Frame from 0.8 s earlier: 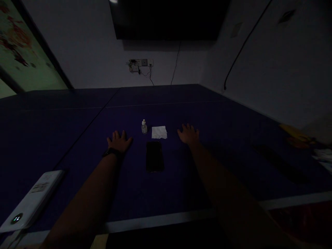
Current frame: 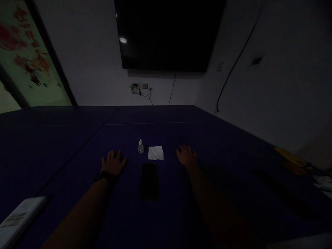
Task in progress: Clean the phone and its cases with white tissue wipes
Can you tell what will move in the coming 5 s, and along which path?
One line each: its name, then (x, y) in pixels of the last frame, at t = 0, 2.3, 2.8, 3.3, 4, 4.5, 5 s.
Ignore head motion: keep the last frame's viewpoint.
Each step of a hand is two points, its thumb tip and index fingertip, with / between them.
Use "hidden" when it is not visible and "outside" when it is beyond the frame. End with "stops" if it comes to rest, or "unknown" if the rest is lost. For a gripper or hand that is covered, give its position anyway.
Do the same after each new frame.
blue-gray smartphone: (149, 181) (149, 181) (149, 181) (149, 181) (150, 180) (146, 173) (152, 179)
right hand: (177, 152)/(180, 148) (182, 189)/(178, 176) (182, 189)/(178, 176) (181, 189)/(178, 177) (152, 170)/(154, 166) unknown

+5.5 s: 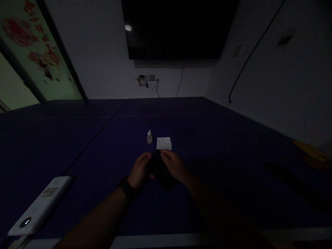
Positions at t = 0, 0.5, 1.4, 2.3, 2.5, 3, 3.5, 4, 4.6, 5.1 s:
blue-gray smartphone: (162, 169) (158, 167) (157, 164) (155, 157) (155, 157) (154, 157) (155, 157) (155, 158) (156, 158) (157, 155)
left hand: (153, 154)/(154, 158) (149, 155)/(152, 156) (153, 154)/(154, 154) (153, 158)/(150, 142) (157, 166)/(150, 142) (153, 155)/(148, 143) (141, 152)/(147, 142) (142, 152)/(148, 142) (148, 156)/(148, 143) (148, 159)/(149, 148)
right hand: (160, 153)/(154, 155) (159, 154)/(156, 160) (161, 150)/(158, 151) (161, 152)/(156, 147) (161, 152)/(156, 147) (160, 153)/(155, 147) (161, 152)/(155, 146) (161, 152)/(155, 147) (161, 150)/(157, 148) (164, 152)/(158, 149)

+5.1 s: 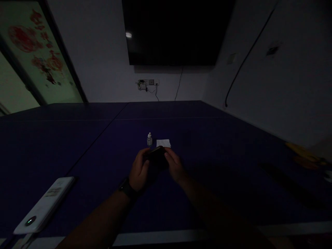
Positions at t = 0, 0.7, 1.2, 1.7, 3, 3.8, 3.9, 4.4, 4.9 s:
blue-gray smartphone: (157, 156) (156, 165) (157, 167) (156, 167) (157, 171) (156, 166) stops
white phone case: (157, 155) (156, 164) (157, 166) (156, 165) (157, 169) (156, 163) stops
left hand: (149, 159)/(150, 150) (154, 164)/(153, 170) (155, 166)/(155, 172) (154, 166)/(153, 173) (155, 169)/(154, 174) (157, 164)/(151, 173) (157, 164)/(151, 173) (157, 163)/(151, 173) (156, 158)/(153, 162)
right hand: (164, 153)/(158, 151) (158, 164)/(158, 169) (157, 167)/(157, 171) (157, 167)/(157, 171) (157, 169)/(157, 174) (157, 163)/(160, 172) (157, 163)/(159, 172) (156, 163)/(158, 171) (161, 157)/(159, 164)

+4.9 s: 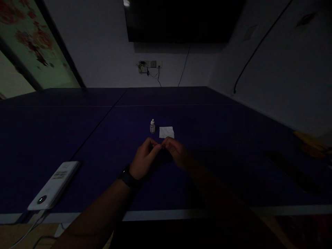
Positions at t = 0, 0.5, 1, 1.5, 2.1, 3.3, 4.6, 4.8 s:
blue-gray smartphone: (162, 153) (171, 153) (161, 152) (163, 156) (161, 158) (164, 169) (163, 180) (167, 173)
white phone case: (161, 149) (170, 150) (161, 149) (162, 151) (161, 154) (157, 159) (143, 151) (145, 154)
left hand: (161, 145)/(158, 148) (165, 152)/(171, 151) (158, 148)/(163, 149) (160, 152)/(160, 158) (159, 154)/(160, 161) (150, 160)/(155, 164) (135, 137)/(136, 141) (142, 142)/(140, 142)
right hand: (166, 144)/(164, 150) (173, 143)/(172, 148) (163, 148)/(162, 150) (163, 152)/(165, 156) (162, 155)/(165, 159) (154, 157)/(160, 160) (170, 197)/(162, 171) (176, 181)/(172, 174)

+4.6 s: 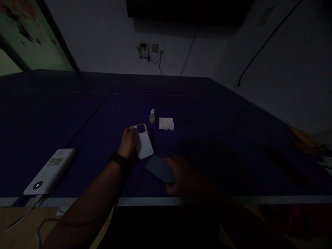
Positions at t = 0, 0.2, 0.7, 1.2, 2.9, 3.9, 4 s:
blue-gray smartphone: (161, 170) (166, 164) (176, 165) (174, 159) (173, 148) (173, 151) (173, 151)
white phone case: (143, 141) (144, 144) (143, 148) (144, 142) (143, 151) stops
left hand: (134, 127)/(135, 131) (141, 132)/(139, 133) (145, 135)/(143, 132) (171, 175)/(170, 149) (143, 141)/(139, 139) (139, 136)/(137, 137) (140, 136)/(137, 138)
right hand: (168, 186)/(161, 162) (175, 172)/(171, 165) (177, 159)/(176, 163) (179, 148)/(172, 149) (164, 141)/(168, 136) (178, 122)/(180, 119) (177, 121)/(179, 118)

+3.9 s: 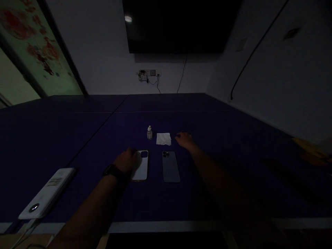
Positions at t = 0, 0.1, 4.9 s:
left hand: (137, 152)/(135, 154) (138, 152)/(135, 154) (150, 124)/(147, 124)

